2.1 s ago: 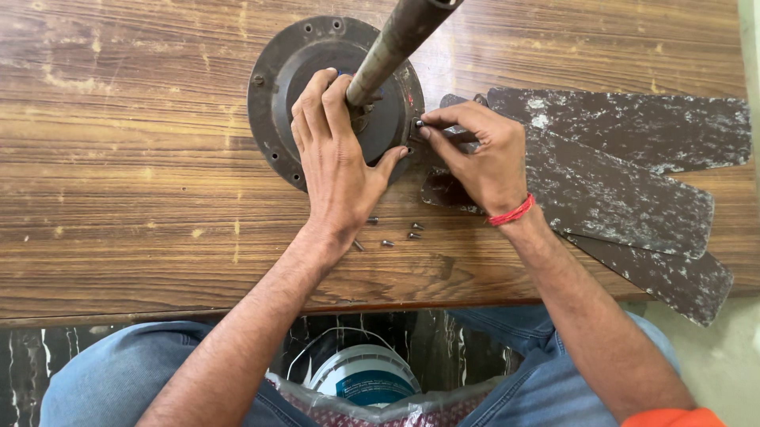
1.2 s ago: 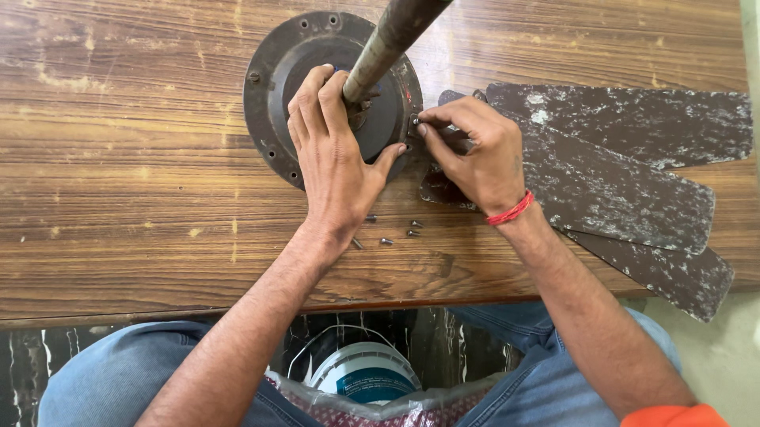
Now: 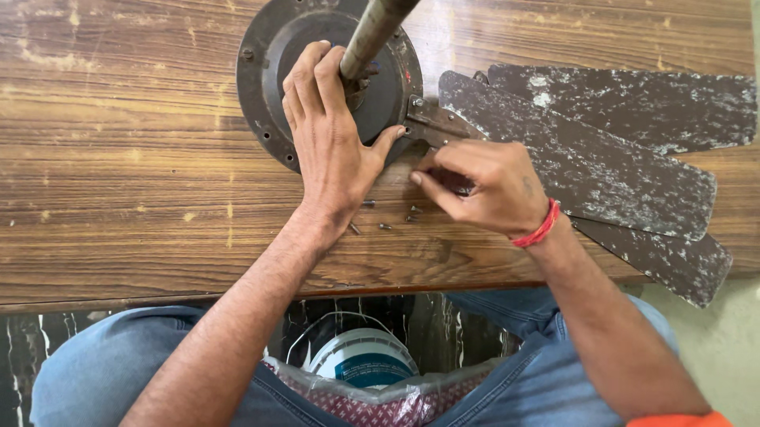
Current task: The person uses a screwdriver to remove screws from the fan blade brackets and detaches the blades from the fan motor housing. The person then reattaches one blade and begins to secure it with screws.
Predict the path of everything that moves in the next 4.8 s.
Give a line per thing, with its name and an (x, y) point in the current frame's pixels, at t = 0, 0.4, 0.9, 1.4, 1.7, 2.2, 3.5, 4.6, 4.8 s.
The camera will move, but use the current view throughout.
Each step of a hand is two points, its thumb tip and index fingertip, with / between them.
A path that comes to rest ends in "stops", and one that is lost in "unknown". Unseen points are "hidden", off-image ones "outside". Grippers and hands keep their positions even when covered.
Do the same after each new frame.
yellow-handled screwdriver: hidden hidden hidden hidden (507, 203) (490, 203) (466, 211) (462, 62) (458, 64)
right hand: (420, 182)/(424, 174) (409, 219)/(404, 196) (421, 243)/(456, 196) (465, 233)/(506, 204) (503, 211)/(516, 206) (496, 211)/(503, 206) (463, 234)/(465, 206) (454, 76)/(498, 29) (453, 78)/(490, 33)

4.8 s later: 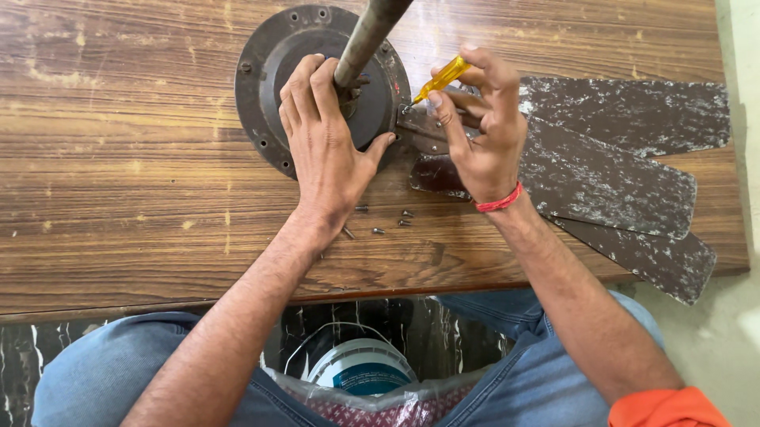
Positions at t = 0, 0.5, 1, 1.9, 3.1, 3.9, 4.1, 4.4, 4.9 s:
left hand: (389, 136)/(334, 62) (386, 135)/(334, 61) (387, 135)/(335, 62) (389, 135)/(335, 59) (400, 135)/(316, 57) (382, 164)/(390, 121) (381, 165)/(387, 125) (380, 165)/(389, 114) (383, 160)/(391, 110)
right hand: (436, 93)/(468, 52) (435, 97)/(464, 57) (432, 101)/(457, 62) (440, 95)/(451, 72) (433, 88)/(447, 65) (434, 83)/(455, 53) stops

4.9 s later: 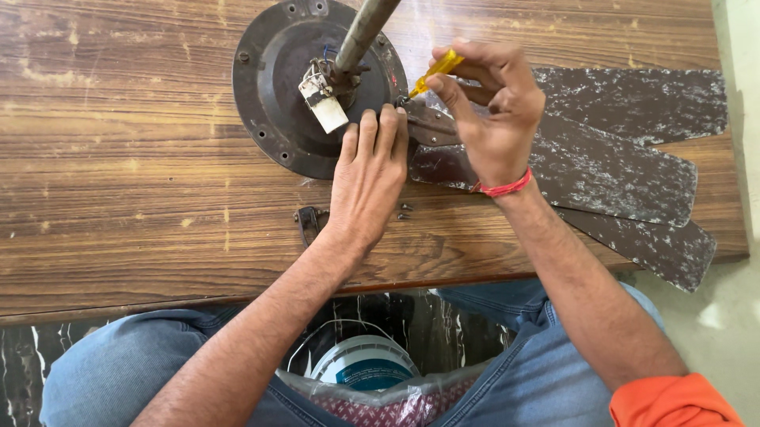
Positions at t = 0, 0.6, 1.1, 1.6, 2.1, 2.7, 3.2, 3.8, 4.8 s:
left hand: (385, 157)/(393, 107) (384, 160)/(393, 112) (384, 156)/(394, 109) (386, 155)/(395, 108) (382, 158)/(395, 107) (383, 159)/(396, 105) (382, 165)/(408, 106) (381, 166)/(406, 108) (379, 172)/(405, 110)
right hand: (436, 77)/(457, 51) (435, 79)/(447, 59) (436, 81)/(448, 55) (446, 73)/(456, 52) (451, 72)/(459, 60) (453, 72)/(460, 62) (452, 71)/(458, 62) (446, 76)/(456, 65) (453, 71)/(462, 66)

